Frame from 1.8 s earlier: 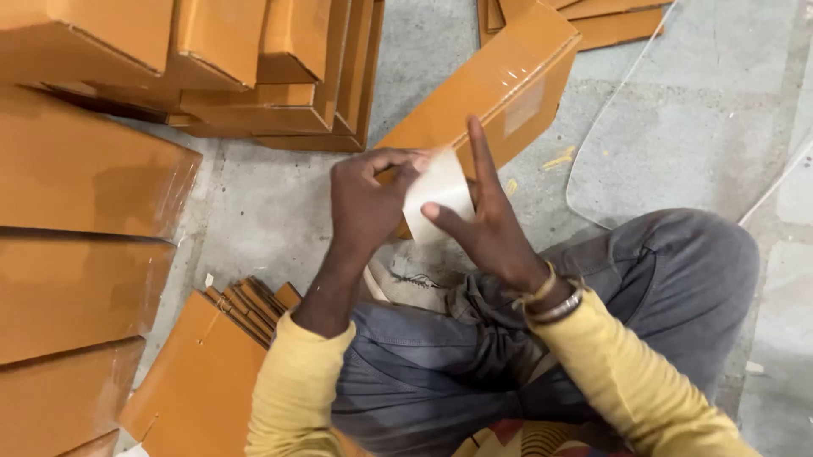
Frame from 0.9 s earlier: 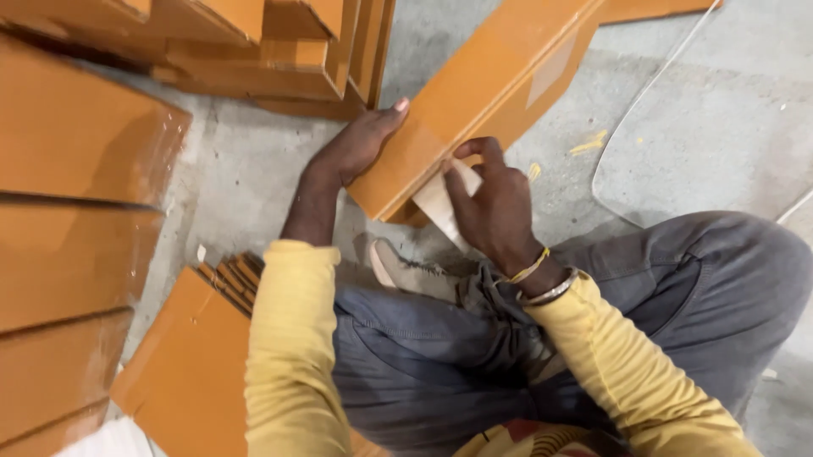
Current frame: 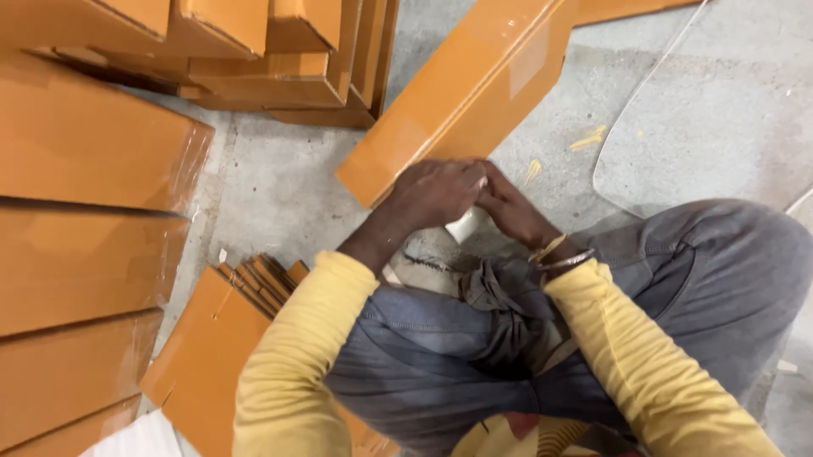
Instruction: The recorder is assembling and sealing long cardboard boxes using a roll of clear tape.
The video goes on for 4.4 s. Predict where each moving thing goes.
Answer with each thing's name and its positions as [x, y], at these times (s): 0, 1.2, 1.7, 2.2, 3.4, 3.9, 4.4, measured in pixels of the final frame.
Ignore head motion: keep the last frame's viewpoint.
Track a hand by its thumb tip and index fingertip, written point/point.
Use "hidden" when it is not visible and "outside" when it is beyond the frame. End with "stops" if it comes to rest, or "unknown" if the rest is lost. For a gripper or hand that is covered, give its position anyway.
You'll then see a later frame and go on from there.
roll of clear tape: [467, 216] [440, 175] [478, 202] [492, 210] [501, 207] [599, 147] [627, 146]
long orange cardboard box: [457, 99] [484, 89] [480, 90] [161, 119] outside outside hidden
left hand: [475, 184]/[479, 172] [424, 92]/[395, 81] [462, 174]/[416, 67] [243, 208]/[37, 96] outside [464, 52]/outside outside
right hand: [470, 188]/[464, 158] [445, 187]/[456, 161] [483, 190]/[493, 174] [494, 201]/[507, 181] [490, 202]/[501, 179] [593, 166]/[593, 129] [626, 156]/[630, 123]

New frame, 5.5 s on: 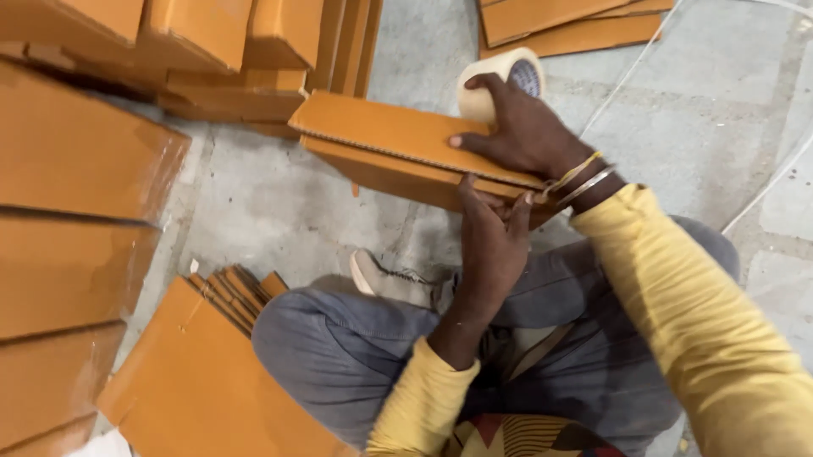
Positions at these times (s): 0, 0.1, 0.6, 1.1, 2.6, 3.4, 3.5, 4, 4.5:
roll of clear tape: [500, 85] [498, 86] [486, 75] [503, 70] [497, 187] [507, 195] [507, 197] [515, 180] [507, 186]
long orange cardboard box: [419, 152] [427, 160] [431, 175] [425, 169] [410, 144] [430, 160] [431, 157] [436, 147] [455, 137]
left hand: [532, 199]/[476, 176] [493, 214]/[447, 174] [448, 223]/[440, 128] [449, 208]/[432, 121] [457, 38]/[460, 49] [481, 120]/[454, 102] [481, 111]/[469, 98] [489, 77]/[496, 106] [518, 104]/[503, 107]
right hand: [455, 143]/[479, 81] [453, 147]/[470, 88] [472, 118]/[463, 84] [485, 91]/[473, 75] [497, 172]/[528, 104] [514, 167]/[526, 147] [510, 162]/[527, 148] [514, 162]/[526, 159] [511, 173]/[519, 166]

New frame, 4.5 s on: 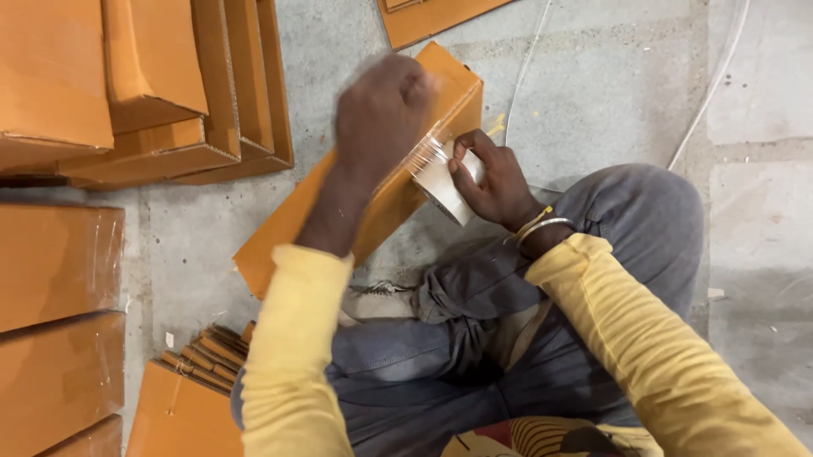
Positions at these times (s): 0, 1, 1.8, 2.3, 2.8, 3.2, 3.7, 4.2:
roll of clear tape: [451, 180] [513, 163] [461, 183] [453, 144] [401, 250] [369, 291] [344, 268] [363, 259]
long orange cardboard box: [362, 171] [362, 171] [400, 142] [390, 135] [374, 148] [374, 148] [377, 152] [348, 171]
left hand: [437, 96]/[424, 100] [461, 144]/[458, 143] [377, 60]/[355, 49] [378, 64]/[378, 75] [409, 251]/[391, 200] [250, 195]/[256, 193] [307, 215]/[286, 212] [290, 194]/[326, 204]
right hand: [452, 166]/[459, 156] [465, 190]/[468, 189] [463, 168]/[461, 148] [455, 132]/[470, 118] [434, 218]/[401, 178] [365, 288]/[349, 236] [325, 246]/[326, 217] [355, 235]/[360, 219]

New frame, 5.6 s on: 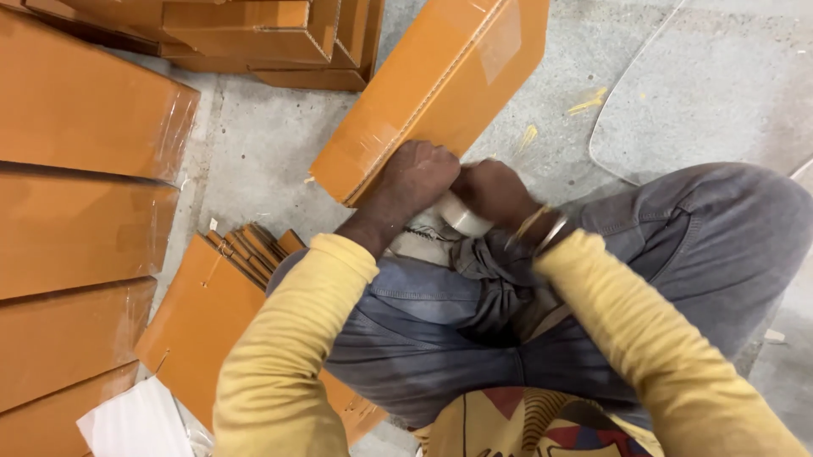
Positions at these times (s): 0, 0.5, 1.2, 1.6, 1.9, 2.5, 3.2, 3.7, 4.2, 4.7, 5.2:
roll of clear tape: [466, 209] [480, 249] [439, 199] [502, 190] [520, 181] [495, 192] [630, 90] [637, 99] [677, 76] [641, 96] [586, 65]
long orange cardboard box: [438, 95] [438, 95] [438, 98] [471, 84] outside outside hidden hidden hidden hidden hidden
long orange cardboard box: hidden hidden hidden hidden outside outside outside outside outside [496, 96] [448, 152]
left hand: [440, 173]/[441, 171] [451, 173]/[480, 138] [389, 104]/[360, 78] [442, 190]/[392, 93] [420, 184]/[304, 102] outside [433, 1]/outside unknown
right hand: [454, 191]/[461, 196] [471, 226]/[465, 221] [447, 177]/[446, 168] [505, 181]/[515, 155] [521, 175]/[538, 152] [494, 190]/[507, 163] [620, 102]/[646, 55] [642, 103]/[662, 63] [664, 94]/[703, 47] [630, 117]/[676, 63] [601, 60]/[596, 22]

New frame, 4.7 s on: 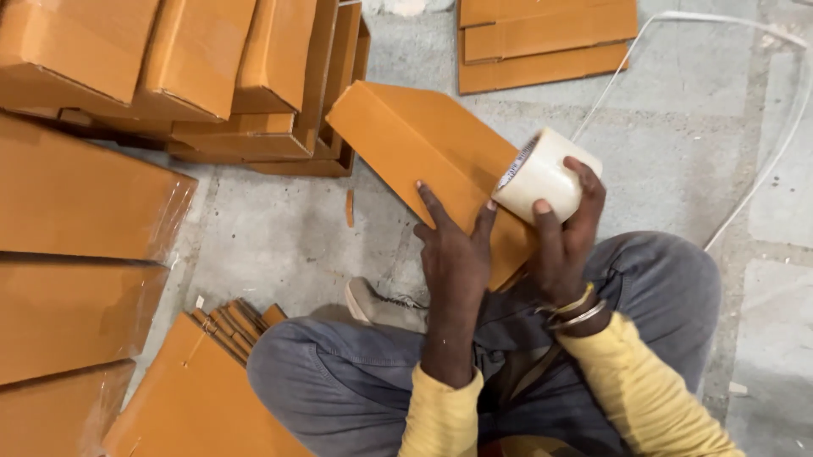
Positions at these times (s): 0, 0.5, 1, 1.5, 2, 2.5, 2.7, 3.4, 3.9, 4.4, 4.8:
roll of clear tape: [546, 178] [512, 152] [510, 126] [582, 179] [550, 120] [456, 102] [446, 108] [431, 213] [456, 231] [461, 229] [462, 234]
long orange cardboard box: [438, 178] [406, 221] [407, 219] [411, 205] [399, 198] [398, 211] [393, 209] [390, 196] [390, 196] [396, 188] [400, 191]
left hand: [493, 201]/[412, 183] [477, 271]/[434, 208] [461, 266]/[460, 174] [466, 236]/[458, 150] [459, 219]/[446, 137] [424, 148]/[421, 122] [375, 75]/[384, 80] [407, 84]/[416, 89] [442, 136]/[437, 127] [441, 121]/[450, 137] [446, 132]/[453, 130]
right hand: [540, 193]/[568, 154] [523, 148]/[515, 120] [519, 133]/[518, 102] [603, 175]/[602, 161] [542, 118]/[558, 105] [436, 117]/[449, 94] [444, 108]/[447, 89] [421, 183]/[438, 122] [452, 209]/[463, 200] [461, 209]/[476, 209] [466, 214]/[479, 215]

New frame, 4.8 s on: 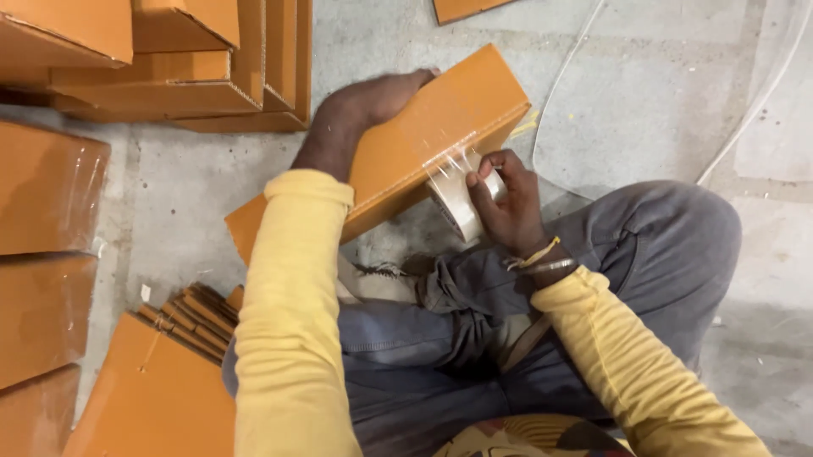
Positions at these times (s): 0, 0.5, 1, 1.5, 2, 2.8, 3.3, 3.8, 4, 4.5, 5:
roll of clear tape: [467, 199] [488, 220] [479, 230] [495, 279] [467, 166] [476, 140] [498, 204] [437, 274] [402, 263] [391, 244] [396, 239]
long orange cardboard box: [387, 152] [399, 153] [399, 153] [399, 153] [394, 129] [422, 118] [418, 123] [418, 123] [418, 123] [394, 139] [394, 135]
left hand: [435, 76]/[440, 73] [516, 181]/[508, 176] [486, 177]/[482, 167] [474, 155]/[482, 154] [448, 51]/[419, 47] [460, 15]/[426, 24] [495, 178]/[481, 121] [297, 147]/[301, 150] [288, 145]/[283, 137] [308, 153]/[327, 160] [335, 163]/[336, 176]
right hand: [471, 176]/[485, 175] [491, 188]/[492, 152] [484, 184]/[474, 187] [485, 250]/[476, 246] [476, 179]/[493, 139] [479, 133]/[497, 115] [546, 172]/[506, 148] [439, 268]/[423, 213] [400, 250]/[383, 208] [390, 214]/[402, 199] [389, 202]/[400, 193]

